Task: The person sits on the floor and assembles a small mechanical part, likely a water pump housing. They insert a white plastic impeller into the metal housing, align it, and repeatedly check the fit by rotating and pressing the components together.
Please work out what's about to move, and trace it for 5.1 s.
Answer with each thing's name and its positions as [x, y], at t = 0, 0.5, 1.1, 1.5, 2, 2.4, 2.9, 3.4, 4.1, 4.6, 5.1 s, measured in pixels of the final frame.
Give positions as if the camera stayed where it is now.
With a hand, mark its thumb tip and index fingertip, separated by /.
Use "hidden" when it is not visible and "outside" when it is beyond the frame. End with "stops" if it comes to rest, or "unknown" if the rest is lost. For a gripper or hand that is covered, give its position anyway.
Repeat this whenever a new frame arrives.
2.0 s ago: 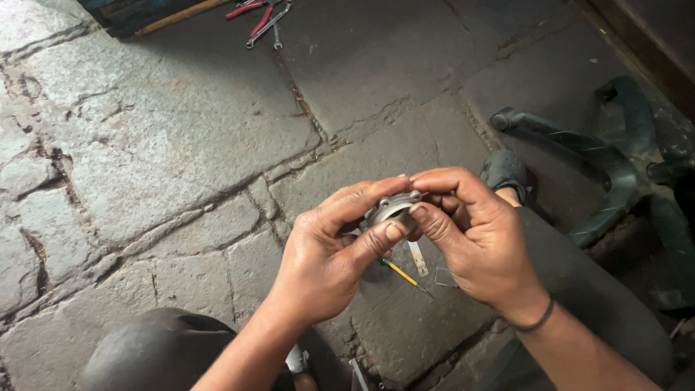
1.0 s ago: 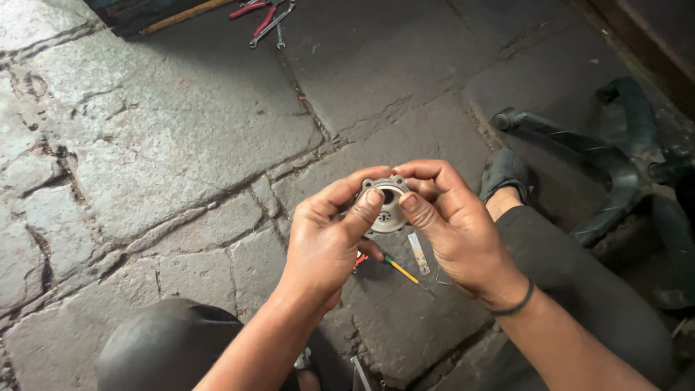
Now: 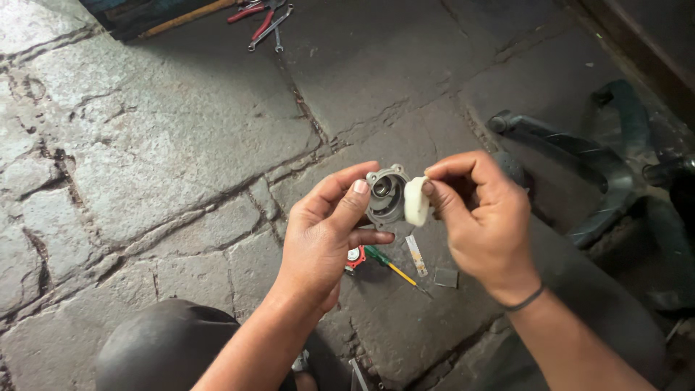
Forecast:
round metal pump housing: [384, 195] [384, 196] [386, 201] [381, 217] [378, 214] [376, 213] [374, 211] [375, 211] [375, 204] [389, 200] [392, 203]
white plastic insert: [416, 201] [454, 185] [432, 165] [399, 193] [388, 193] [385, 196] [382, 195] [382, 196] [381, 195] [389, 183] [398, 176]
left hand: [360, 184]/[377, 169] [351, 182]/[366, 176] [357, 184]/[367, 185] [357, 187]/[371, 189] [355, 184]/[370, 187] [355, 182]/[369, 187] [352, 181]/[366, 186] [356, 184]/[369, 187] [355, 188]/[366, 179] [370, 188]/[377, 190] [323, 121]/[386, 172]
right hand: [425, 182]/[432, 174] [455, 196]/[446, 171] [454, 178]/[425, 168] [416, 204]/[407, 196] [404, 202]/[400, 197] [400, 209]/[398, 202] [391, 217]/[392, 202] [396, 218]/[390, 198] [386, 236]/[381, 200] [372, 225]/[393, 191] [370, 237]/[407, 179]

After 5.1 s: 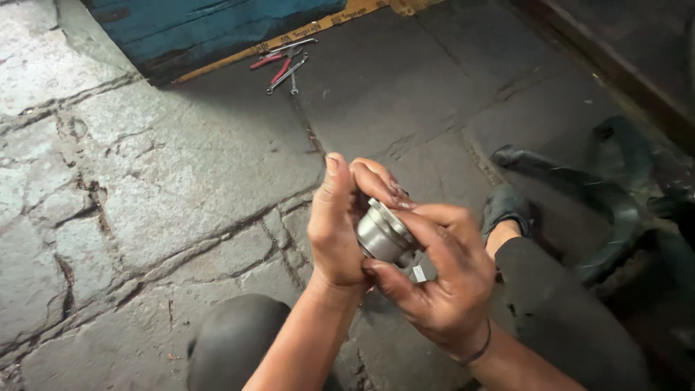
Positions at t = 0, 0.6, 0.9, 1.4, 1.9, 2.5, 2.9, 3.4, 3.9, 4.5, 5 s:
round metal pump housing: [386, 234] [397, 216] [398, 213] [397, 224] [418, 218] [403, 207] [405, 205] [407, 209] [404, 213] [399, 219] [399, 200]
white plastic insert: [393, 209] [405, 199] [401, 195] [407, 212] [419, 219] [404, 208] [406, 206] [407, 209] [404, 213] [399, 219] [399, 200]
left hand: [326, 161]/[381, 206] [350, 141]/[383, 177] [356, 142]/[380, 177] [352, 146]/[384, 189] [372, 157]/[416, 161] [395, 182]/[416, 168] [390, 193]/[410, 170] [390, 206]/[403, 177] [386, 208]/[397, 190] [380, 210]/[392, 196] [379, 208]/[387, 184]
right hand: [366, 265]/[398, 212] [386, 239]/[417, 198] [390, 235]/[415, 191] [388, 247]/[429, 220] [401, 242]/[430, 244] [447, 212]/[434, 178] [430, 202]/[422, 181] [434, 201]/[420, 193] [429, 202]/[432, 206] [417, 202]/[426, 212] [429, 196]/[428, 197]

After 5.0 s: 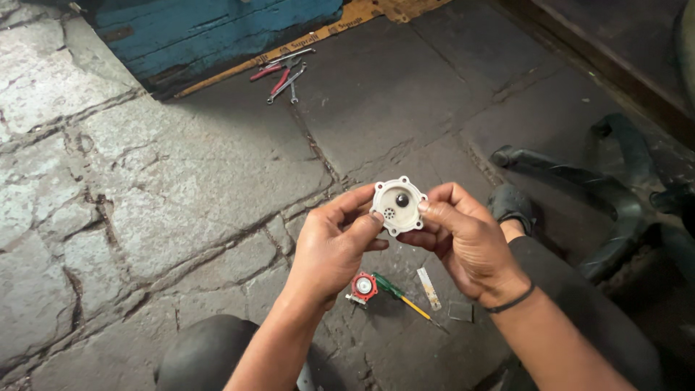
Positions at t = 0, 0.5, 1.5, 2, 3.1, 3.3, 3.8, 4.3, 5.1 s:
round metal pump housing: [397, 206] [401, 220] [396, 220] [391, 212] [379, 201] [379, 207] [338, 206] [323, 210] [366, 222]
white plastic insert: [397, 206] [401, 220] [396, 220] [390, 212] [379, 202] [379, 207] [337, 207] [324, 209] [365, 223]
left hand: [377, 216]/[385, 191] [379, 223]/[387, 197] [376, 216]/[388, 197] [366, 210]/[382, 192] [359, 200]/[365, 181] [358, 205]/[365, 185] [325, 201]/[323, 182] [306, 208]/[304, 190] [351, 210]/[362, 197]
right hand: [428, 201]/[427, 203] [420, 204]/[424, 204] [417, 203]/[403, 199] [428, 197]/[409, 198] [425, 233]/[391, 191] [409, 222]/[403, 186] [358, 197]/[345, 186] [357, 184]/[336, 180] [402, 214]/[374, 200]

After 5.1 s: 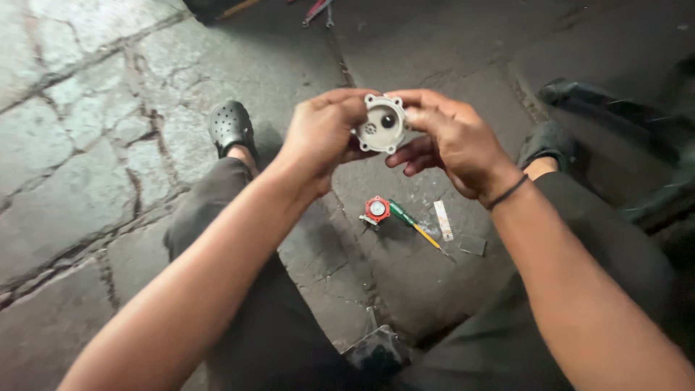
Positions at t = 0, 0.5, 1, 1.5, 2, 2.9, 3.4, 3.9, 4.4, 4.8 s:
round metal pump housing: [381, 124] [391, 112] [384, 107] [387, 104] [392, 97] [383, 105] [396, 114] [388, 116] [384, 97] [396, 102]
white plastic insert: [380, 125] [391, 113] [384, 107] [386, 104] [392, 98] [383, 106] [396, 111] [388, 116] [384, 97] [396, 102]
left hand: [366, 108]/[379, 99] [372, 114]/[384, 92] [368, 115]/[380, 89] [371, 113]/[382, 83] [376, 103]/[385, 72] [366, 91]/[373, 85] [377, 98]/[384, 112] [368, 105]/[380, 96] [363, 92]/[372, 79] [374, 99]/[386, 96]
right hand: [417, 114]/[392, 103] [409, 106]/[388, 99] [404, 104]/[381, 88] [408, 100]/[385, 84] [413, 94]/[389, 73] [405, 96]/[393, 84] [408, 88]/[394, 106] [405, 97]/[388, 96] [408, 83]/[392, 79] [416, 84]/[408, 81]

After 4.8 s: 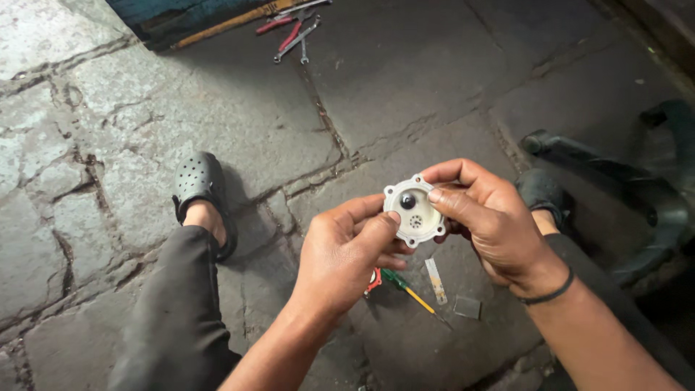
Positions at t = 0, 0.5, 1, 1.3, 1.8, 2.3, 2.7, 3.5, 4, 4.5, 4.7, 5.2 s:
round metal pump housing: [414, 211] [424, 236] [407, 210] [397, 202] [403, 205] [410, 216] [406, 207] [416, 215] [416, 220] [399, 196] [374, 186] [399, 194]
white plastic insert: [414, 211] [424, 236] [407, 210] [398, 203] [403, 205] [410, 216] [405, 208] [416, 216] [416, 220] [400, 196] hidden hidden
left hand: [391, 213]/[400, 199] [397, 224]/[404, 215] [385, 206]/[389, 191] [378, 207]/[380, 195] [383, 203]/[395, 192] [390, 207]/[404, 206] [387, 202]/[404, 203] [395, 206]/[407, 206] [392, 213]/[401, 219] [379, 204]/[377, 193] [387, 206]/[361, 183] [400, 229]/[393, 191]
right hand: [438, 193]/[424, 181] [434, 206]/[415, 197] [428, 205]/[410, 185] [430, 207]/[408, 184] [428, 210]/[406, 184] [435, 211]/[403, 189] [431, 202]/[406, 183] [433, 198]/[406, 191] [439, 203]/[407, 199] [435, 200]/[426, 168] [419, 215]/[415, 179] [435, 187]/[398, 188]

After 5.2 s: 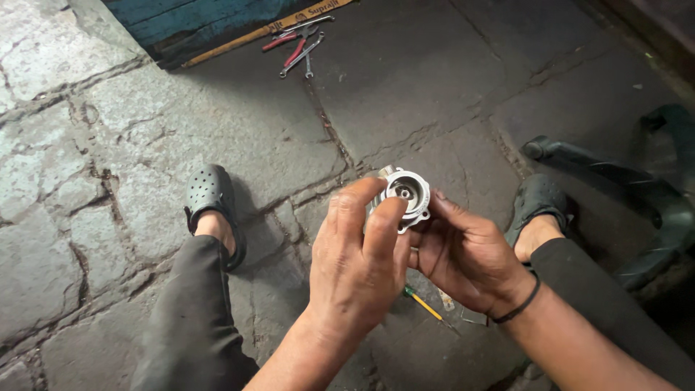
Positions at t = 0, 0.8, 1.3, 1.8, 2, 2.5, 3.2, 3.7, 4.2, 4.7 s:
round metal pump housing: [404, 198] [380, 238] [387, 292] [366, 312] [382, 316] [403, 311] [406, 271] [403, 221] [401, 222] [410, 230]
white plastic insert: hidden hidden hidden hidden hidden [398, 308] [399, 262] [397, 215] [401, 222] [409, 230]
left hand: [405, 232]/[397, 194] [376, 205]/[375, 221] [378, 261]/[391, 272] [352, 289]/[365, 295] [369, 291]/[374, 295] [387, 308]/[386, 290] [385, 260]/[388, 266] [387, 225]/[390, 240] [397, 234]/[383, 249] [404, 245]/[386, 257]
right hand: [439, 191]/[403, 192] [436, 209]/[419, 206] [461, 244]/[462, 214] [429, 362]/[423, 323] [400, 351]/[400, 295] [427, 332]/[406, 292] [437, 274]/[410, 262] [440, 203]/[402, 225] [425, 220]/[406, 209] [409, 222]/[410, 216]

